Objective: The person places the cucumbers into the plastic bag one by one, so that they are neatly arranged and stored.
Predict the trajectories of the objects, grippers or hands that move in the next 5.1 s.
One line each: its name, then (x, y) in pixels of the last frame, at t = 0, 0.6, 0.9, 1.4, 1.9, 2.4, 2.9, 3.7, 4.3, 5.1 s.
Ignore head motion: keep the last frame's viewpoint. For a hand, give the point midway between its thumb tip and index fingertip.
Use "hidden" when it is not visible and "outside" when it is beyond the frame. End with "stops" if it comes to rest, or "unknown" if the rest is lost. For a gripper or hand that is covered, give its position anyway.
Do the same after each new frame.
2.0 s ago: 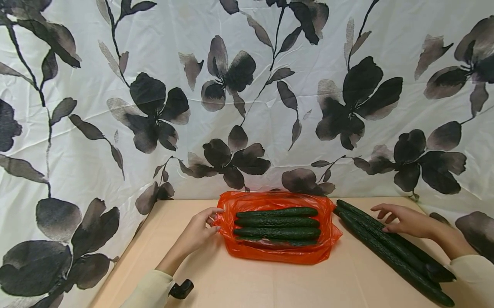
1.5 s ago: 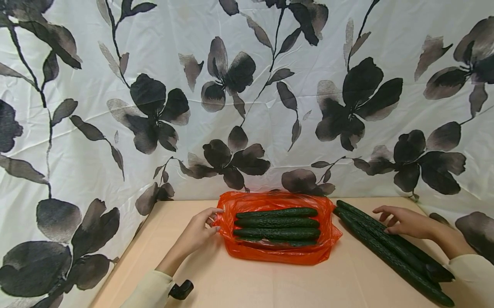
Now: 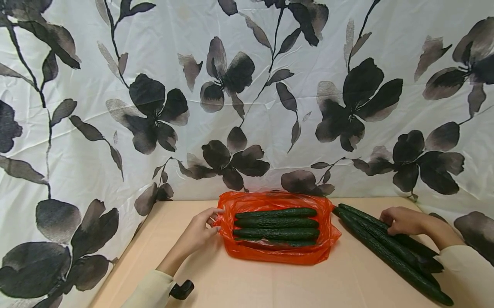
dark green cucumber: (389, 229) (391, 223) (387, 220) (379, 218) (365, 217) (347, 216) (326, 212) (296, 213) (277, 213) (276, 225)
right hand: (385, 230) (387, 223) (382, 220) (371, 219) (356, 218) (339, 214) (320, 211) (292, 213) (277, 215) (276, 228)

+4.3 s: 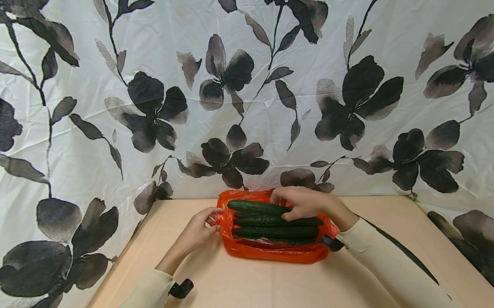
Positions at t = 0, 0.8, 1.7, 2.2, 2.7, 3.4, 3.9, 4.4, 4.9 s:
dark green cucumber: (276, 211) (275, 222) (275, 234) stops
right hand: (276, 213) (276, 226) (275, 235) (287, 232) (306, 225) (331, 219) (353, 222) (364, 226) (368, 226)

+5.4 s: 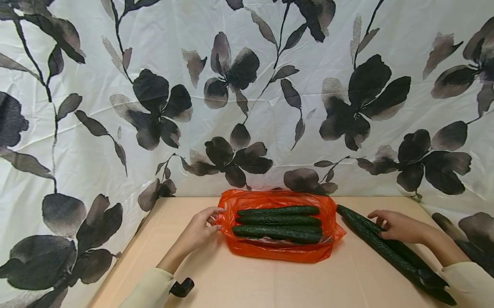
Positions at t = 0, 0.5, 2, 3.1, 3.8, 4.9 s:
dark green cucumber: (391, 240) (391, 240) (385, 219) (348, 201) (319, 199) (280, 198)
right hand: (373, 228) (376, 232) (373, 216) (336, 199) (309, 198) (275, 199)

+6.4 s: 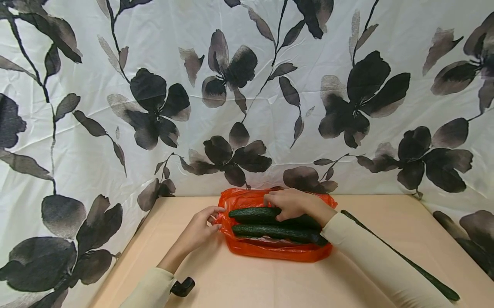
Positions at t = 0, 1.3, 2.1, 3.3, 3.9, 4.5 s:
right hand: (270, 215) (294, 218) (325, 214) (353, 228) (361, 236) (364, 241)

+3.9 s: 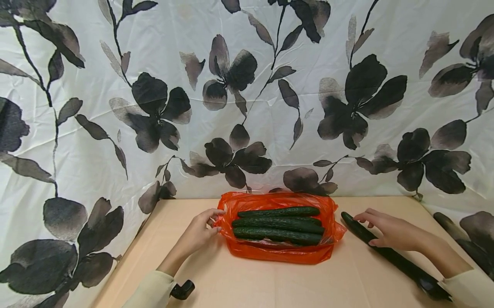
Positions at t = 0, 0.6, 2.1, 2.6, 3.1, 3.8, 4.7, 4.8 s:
dark green cucumber: (394, 258) (394, 258) (394, 257) (397, 255) (390, 235) (382, 210) (341, 194) (338, 195)
right hand: (361, 235) (364, 239) (386, 253) (391, 252) unknown

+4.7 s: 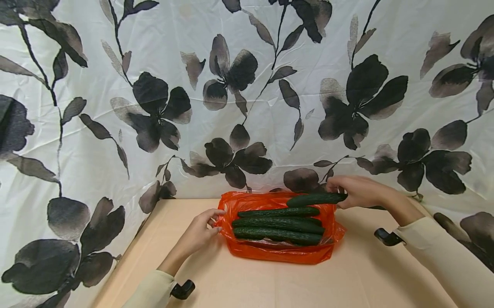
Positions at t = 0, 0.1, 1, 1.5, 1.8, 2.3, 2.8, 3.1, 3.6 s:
dark green cucumber: (342, 198) (338, 198) (307, 198) (295, 199) (285, 200) (278, 202) (280, 212) stops
right hand: (333, 203) (329, 201) (299, 202) (286, 203) (279, 203) (271, 205) (272, 213) (273, 213) (277, 213)

